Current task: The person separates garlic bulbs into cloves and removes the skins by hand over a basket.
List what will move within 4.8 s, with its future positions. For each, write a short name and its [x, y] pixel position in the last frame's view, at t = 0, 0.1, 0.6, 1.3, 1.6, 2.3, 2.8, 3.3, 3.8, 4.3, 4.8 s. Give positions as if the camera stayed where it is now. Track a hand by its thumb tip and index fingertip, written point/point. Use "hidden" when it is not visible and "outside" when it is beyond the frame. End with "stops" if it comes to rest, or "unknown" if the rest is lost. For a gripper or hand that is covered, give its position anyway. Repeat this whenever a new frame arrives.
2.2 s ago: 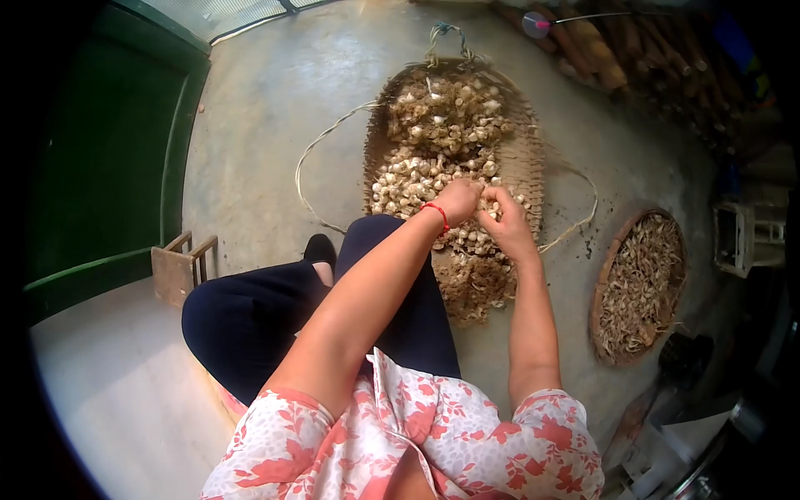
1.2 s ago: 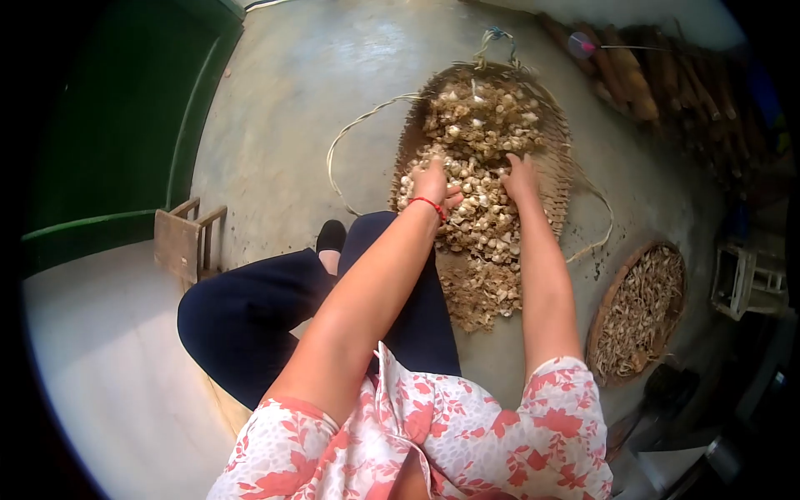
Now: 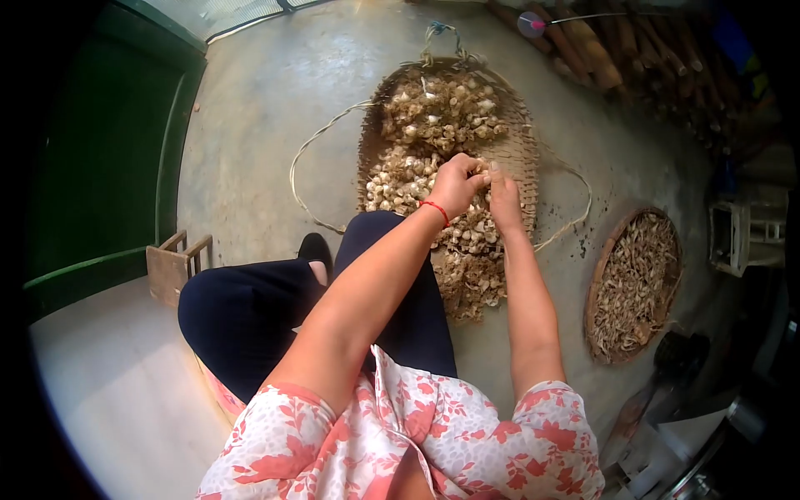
garlic bulb with dry skin: [485, 172] [484, 174] [495, 173] [498, 180] [497, 173] [492, 170] [503, 188] [496, 185] [499, 185] [505, 181] [501, 176]
left hand: [487, 175]/[483, 168] [483, 173]/[478, 163] [504, 189]/[493, 179] [495, 172]/[490, 173] [489, 169]/[483, 174] [489, 161]/[481, 184] [497, 171]/[488, 191] [498, 177]/[481, 183] [472, 164]/[478, 173] [492, 169]/[483, 195] [485, 162]/[483, 192]
right hand: [494, 163]/[476, 174] [494, 163]/[482, 173] [500, 171]/[479, 174] [509, 171]/[505, 170] [504, 176]/[500, 163] [492, 166]/[485, 164] [504, 163]/[491, 172] [507, 162]/[497, 168] [510, 166]/[498, 170] [507, 171]/[507, 164] [487, 176]/[494, 163]

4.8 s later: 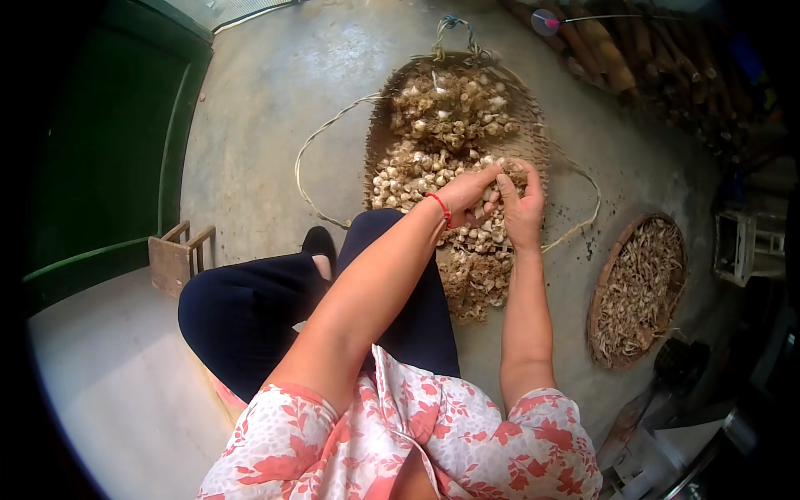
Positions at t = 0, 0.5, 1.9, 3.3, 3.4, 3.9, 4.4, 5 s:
garlic bulb with dry skin: [512, 176] [513, 174] [517, 208] hidden hidden hidden hidden hidden
garlic bulb with dry skin: hidden hidden hidden hidden hidden hidden [504, 162] [502, 180]
left hand: [497, 161]/[494, 192] [497, 161]/[491, 188] [450, 152]/[452, 166] [383, 154]/[385, 156] [385, 154]/[387, 156] [403, 155]/[407, 155] [422, 156]/[427, 157] [497, 163]/[495, 189]
right hand: [498, 176]/[505, 162] [496, 175]/[503, 163] [512, 201]/[511, 197] [474, 150]/[478, 149] [482, 150]/[482, 146] [480, 153]/[477, 144] [506, 145]/[502, 144] [494, 178]/[492, 179]

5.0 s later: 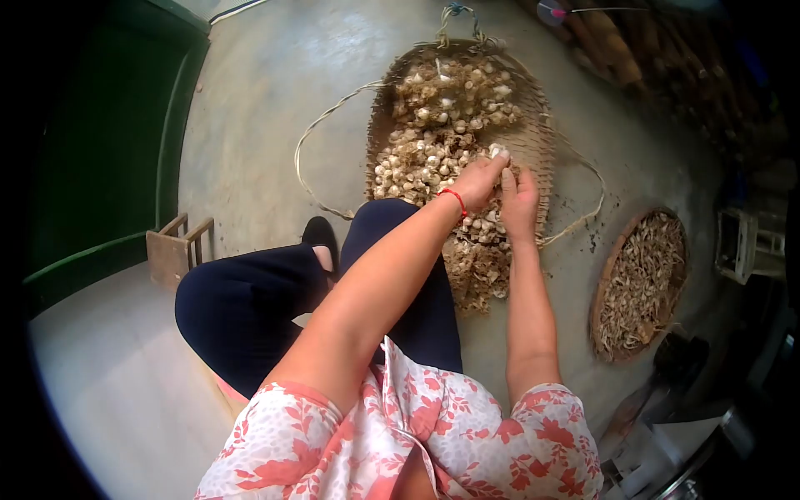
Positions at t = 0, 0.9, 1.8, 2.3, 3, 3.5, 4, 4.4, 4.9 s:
garlic bulb with dry skin: [509, 170] [515, 223] [506, 167] [504, 170] [513, 181] [508, 221] hidden hidden hidden
clump of dry garlic husks: hidden hidden hidden hidden hidden hidden hidden [462, 142] [509, 267]
left hand: [503, 153]/[501, 179] [479, 183]/[467, 192] [477, 153]/[477, 169] [497, 151]/[496, 163] [508, 167]/[500, 188] [503, 210]/[490, 215] [470, 222]/[466, 206] [445, 214]/[441, 213] [455, 152]/[454, 154]
right hand: [501, 168]/[499, 169] [514, 217]/[514, 226] [510, 158]/[508, 151] [516, 164]/[508, 158] [518, 167]/[505, 177] [514, 218]/[508, 221] [458, 173]/[455, 156] [467, 128]/[455, 123] [504, 258]/[502, 255]

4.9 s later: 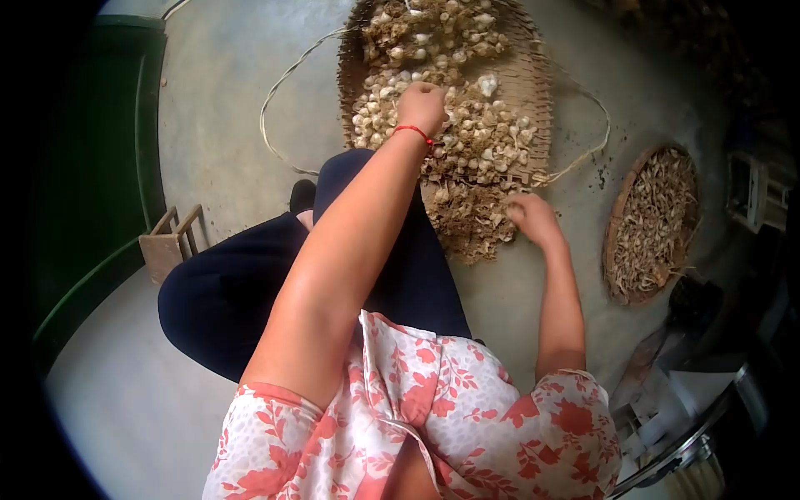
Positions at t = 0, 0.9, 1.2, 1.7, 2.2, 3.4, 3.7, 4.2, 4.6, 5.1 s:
garlic bulb with dry skin: hidden hidden [461, 73] [484, 92] [496, 97] [509, 105] [501, 97] [517, 121] [504, 107] [495, 150]
left hand: [437, 88]/[437, 90] [383, 86]/[384, 82] [406, 81]/[410, 87] [478, 72]/[482, 106] [497, 94]/[490, 110] [506, 101]/[505, 126] [496, 85]/[490, 118] [516, 110]/[511, 135] [505, 96]/[504, 117] [442, 88]/[431, 90]
right hand: [506, 200]/[504, 197] [445, 77]/[451, 66] [448, 75]/[461, 65] [467, 104]/[477, 85] [516, 86]/[497, 87] [527, 91]/[500, 90] [511, 90]/[489, 94] [533, 103]/[514, 104] [513, 102]/[501, 97] [489, 145]/[491, 153]

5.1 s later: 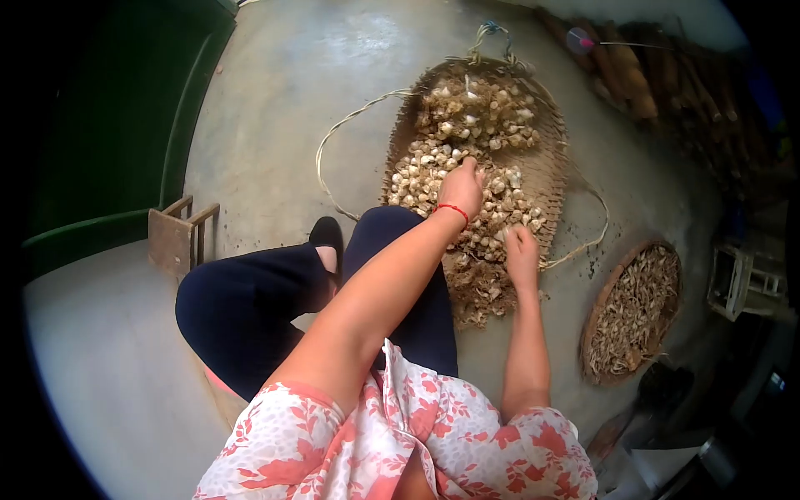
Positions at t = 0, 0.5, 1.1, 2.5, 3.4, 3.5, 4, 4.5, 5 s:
garlic bulb with dry skin: hidden hidden [521, 183] [518, 191] [514, 194] [518, 223] [516, 212] [530, 202] [522, 270]
left hand: [481, 173]/[471, 171] [424, 159]/[394, 159] [516, 171]/[518, 177] [502, 164]/[491, 192] [512, 176]/[497, 185] [475, 167]/[470, 174] [502, 181]/[491, 205] [530, 188]/[515, 214] [492, 210]/[484, 206]
right hand: [506, 228]/[507, 235] [470, 147]/[464, 137] [533, 179]/[522, 164] [537, 175]/[524, 181] [515, 197]/[511, 202] [520, 209]/[516, 213] [515, 207]/[513, 198] [528, 201]/[526, 192] [522, 269]/[520, 270]

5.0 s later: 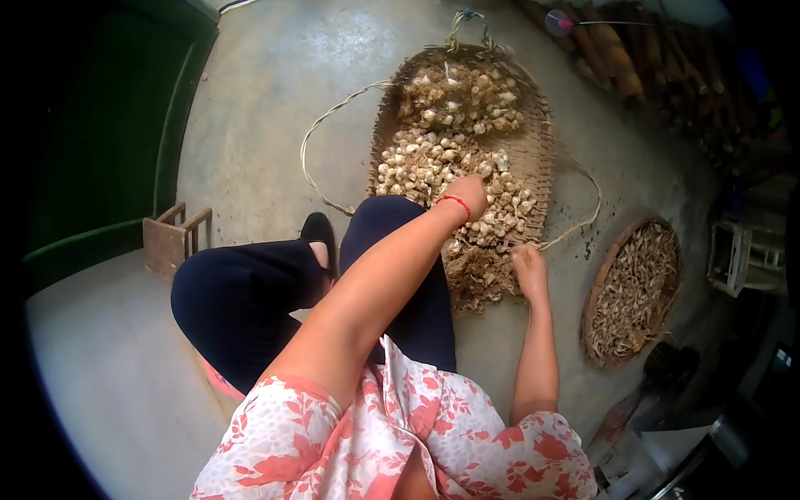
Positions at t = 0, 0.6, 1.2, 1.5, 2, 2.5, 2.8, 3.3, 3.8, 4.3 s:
garlic bulb with dry skin: hidden hidden hidden [453, 107] [511, 185] [517, 193] [500, 164] [508, 171] [514, 161] [508, 168]
left hand: [480, 194]/[472, 191] [442, 210]/[436, 209] [439, 170]/[437, 167] [423, 142]/[423, 147] [509, 165]/[497, 176] [517, 169]/[503, 196] [488, 140]/[490, 161] [479, 140]/[485, 154] [500, 140]/[510, 164] [505, 139]/[510, 158]
right hand: [515, 252]/[513, 253] [471, 143]/[472, 136] [454, 135]/[449, 115] [454, 115]/[460, 101] [508, 186]/[503, 169] [510, 200]/[516, 183] [497, 167]/[507, 158] [515, 153]/[511, 152] [513, 158]/[518, 145] [516, 153]/[507, 147]

